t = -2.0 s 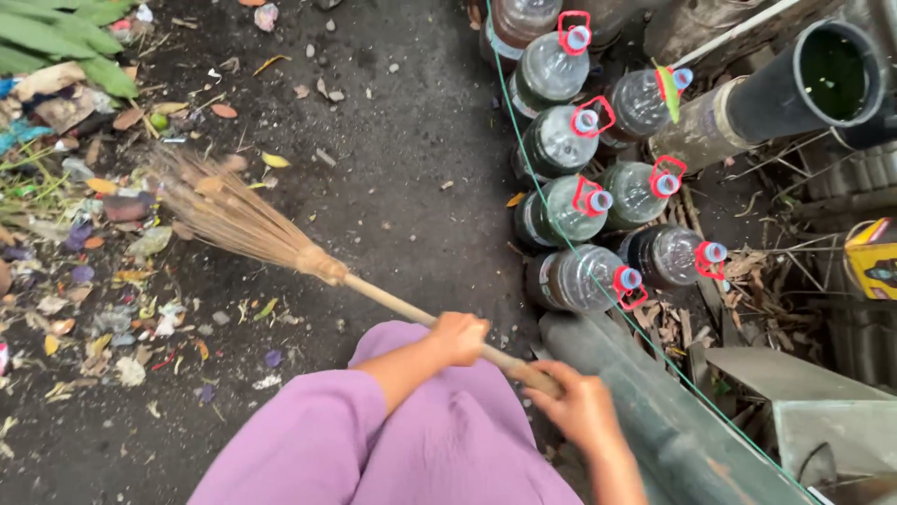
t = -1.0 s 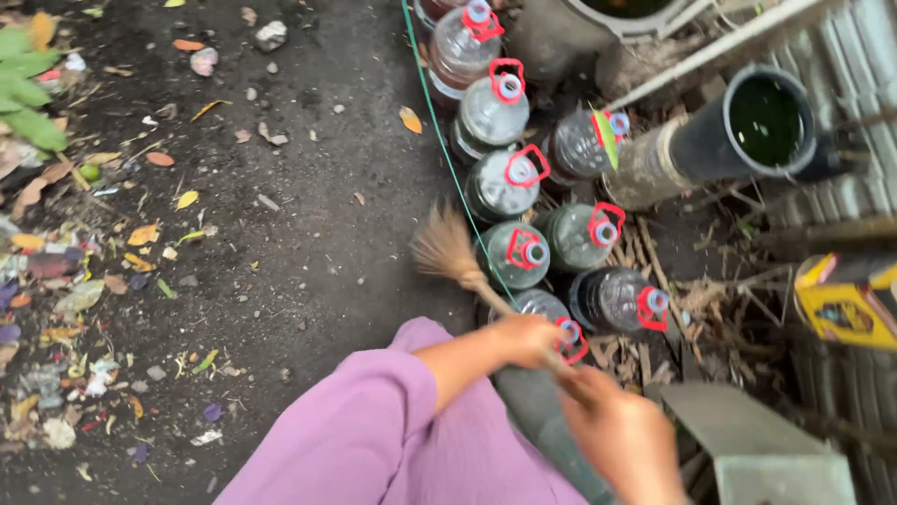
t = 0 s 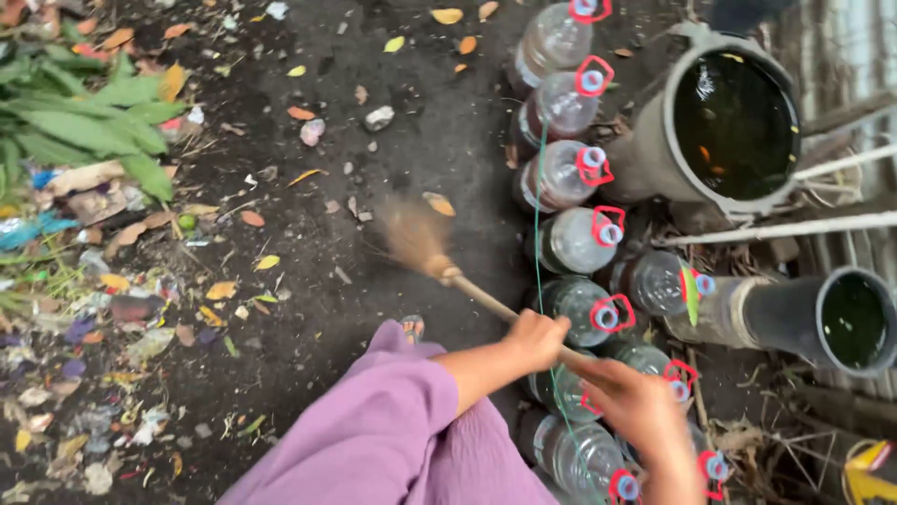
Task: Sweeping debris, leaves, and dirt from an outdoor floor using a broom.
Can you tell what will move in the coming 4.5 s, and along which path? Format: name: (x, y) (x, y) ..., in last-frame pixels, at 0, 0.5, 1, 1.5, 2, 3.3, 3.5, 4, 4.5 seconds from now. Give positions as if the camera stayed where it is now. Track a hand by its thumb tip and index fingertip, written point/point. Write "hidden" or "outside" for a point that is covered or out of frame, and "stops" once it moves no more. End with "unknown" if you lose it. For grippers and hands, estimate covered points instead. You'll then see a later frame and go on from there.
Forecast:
stick broom with wooden handle: (465, 286) (486, 208) (263, 224) (314, 345) (90, 259) outside outside outside outside
left hand: (561, 354)/(559, 332) (549, 269)/(553, 243) (410, 207)/(406, 201) (357, 241)/(341, 245) (189, 203)/(171, 211) outside outside outside outside
right hand: (588, 383)/(588, 362) (540, 278)/(541, 264) (451, 176)/(445, 165) (295, 181)/(316, 171) (192, 273)/(189, 256) outside outside outside outside

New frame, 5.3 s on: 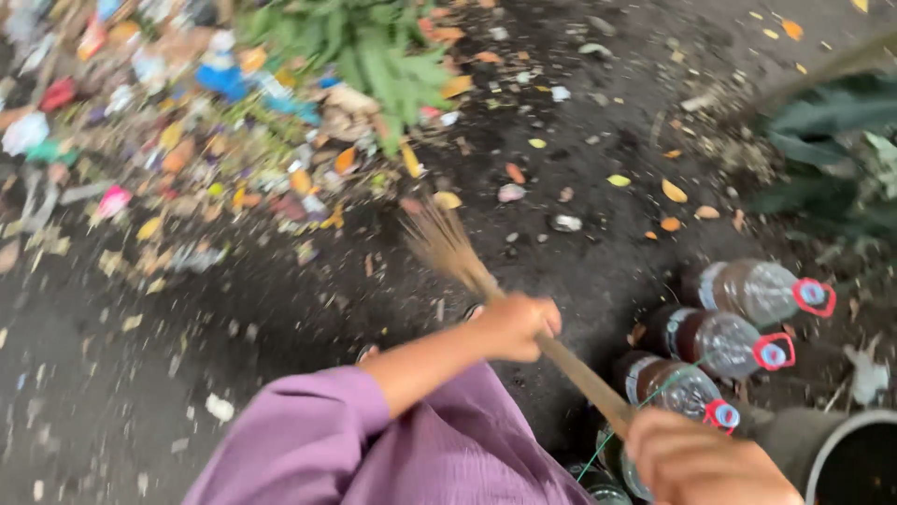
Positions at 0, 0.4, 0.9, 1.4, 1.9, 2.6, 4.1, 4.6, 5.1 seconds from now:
stick broom with wooden handle: (489, 290) (560, 224) (526, 119) (566, 83) (615, 87) outside outside outside outside
left hand: (536, 345)/(549, 329) (552, 274)/(554, 268) (549, 174)/(543, 170) (584, 154)/(580, 155) (617, 144)/(617, 143) (649, 3)/(652, 4) unknown
right hand: (607, 492)/(662, 498) (658, 306)/(682, 315) (731, 160)/(720, 169) (759, 78)/(755, 81) (804, 60)/(811, 50) outside outside outside outside

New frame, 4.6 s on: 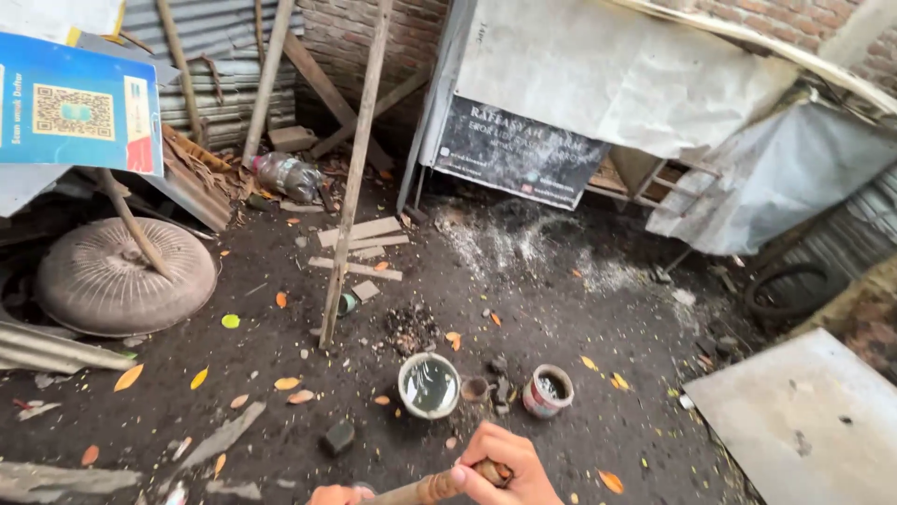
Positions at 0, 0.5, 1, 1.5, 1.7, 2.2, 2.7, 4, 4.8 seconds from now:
stick broom with wooden handle: (409, 494) (349, 353) (248, 278) (255, 187) (276, 154) (273, 102) (272, 63) (322, 58) (316, 53)
right hand: (458, 474)/(469, 469) (376, 280)/(383, 281) (341, 206)/(346, 202) (328, 144)/(331, 138) (343, 113)/(346, 112) (306, 46)/(314, 66) (252, 16)/(264, 30) (314, 23)/(316, 25) (306, 28)/(307, 28)

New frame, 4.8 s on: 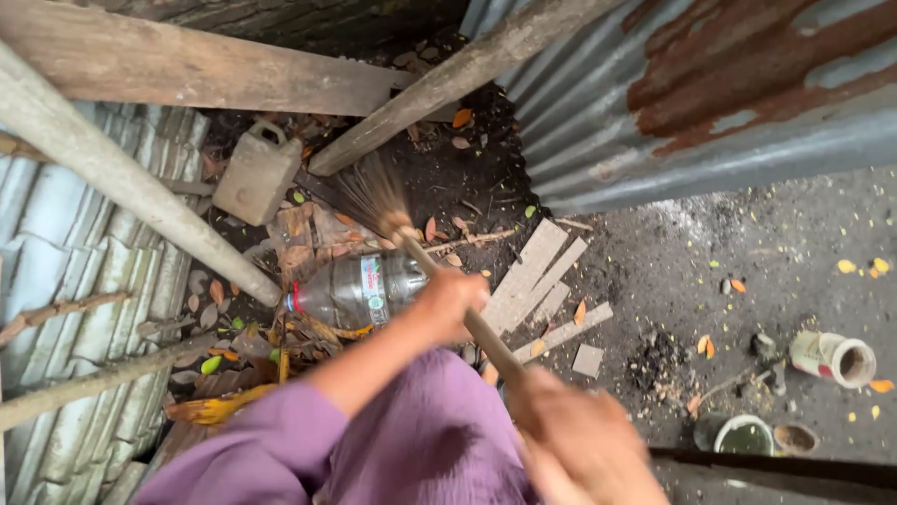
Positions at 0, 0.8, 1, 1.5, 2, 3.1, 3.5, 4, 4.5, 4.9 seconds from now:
stick broom with wooden handle: (416, 254) (453, 247) (529, 302) (480, 187) (547, 230) (578, 344) (589, 296) (647, 457) (557, 399) (622, 462)
left hand: (479, 310)/(471, 310) (488, 300)/(475, 307) (551, 373)/(537, 371) (506, 249)/(496, 237) (570, 296)/(559, 302) (542, 381)/(535, 383) (550, 338)/(557, 331) (582, 485)/(578, 475) (518, 414)/(514, 412) (566, 494)/(553, 489)
right hand: (514, 426)/(523, 424) (512, 393)/(545, 416) (567, 445)/(598, 469) (534, 333)/(555, 348) (626, 435)/(637, 414) (578, 453)/(596, 485) (568, 466)/(586, 493) outside outside outside

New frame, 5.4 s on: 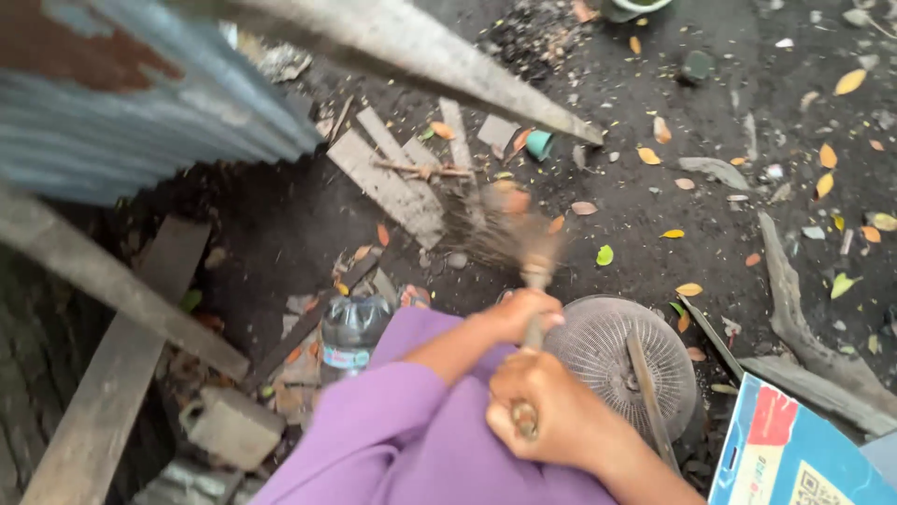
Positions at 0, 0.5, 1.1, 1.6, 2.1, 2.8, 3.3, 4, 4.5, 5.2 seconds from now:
stick broom with wooden handle: (535, 282) (467, 296) (473, 243) (688, 243) (643, 197) (692, 252) outside outside outside outside
left hand: (557, 323)/(554, 321) (508, 314)/(514, 313) (501, 261)/(506, 279) (682, 295)/(671, 294) (620, 255)/(613, 248) (655, 316)/(654, 308) (853, 308)/(847, 306) (838, 169)/(833, 165) outside outside
right hand: (493, 410)/(521, 413) (617, 430)/(643, 425) (634, 420)/(658, 410) (679, 382)/(707, 382) (780, 324)/(810, 341) (871, 372)/outside outside outside outside outside

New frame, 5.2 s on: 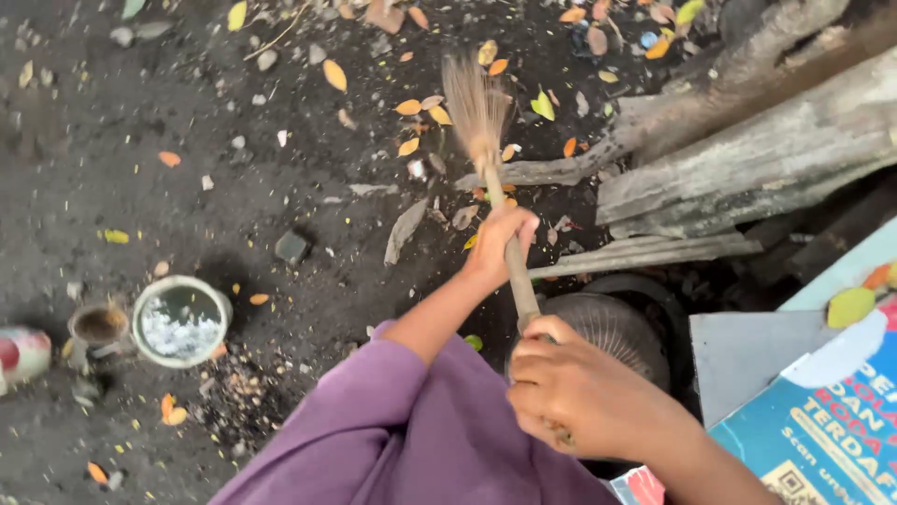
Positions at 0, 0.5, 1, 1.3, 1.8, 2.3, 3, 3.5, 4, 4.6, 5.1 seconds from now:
stick broom with wooden handle: (495, 189) (509, 190) (463, 406) (469, 324) outside (482, 381) (499, 300) (662, 286) (701, 256) (658, 250) (517, 262)
left hand: (525, 234)/(527, 231) (509, 283)/(526, 276) (392, 488)/(403, 501) (406, 382)/(411, 381) outside (424, 450)/(431, 453) (465, 367)/(477, 364) (594, 350)/(609, 344) (639, 350)/(660, 347) (616, 352)/(632, 343) (511, 365)/(522, 360)
right hand: (517, 418)/(548, 416) (609, 399)/(600, 417) (433, 422)/(431, 443) (400, 458)/(385, 485) outside outside outside (673, 398)/(668, 405) (886, 415)/(865, 449) (866, 456)/(838, 482) outside

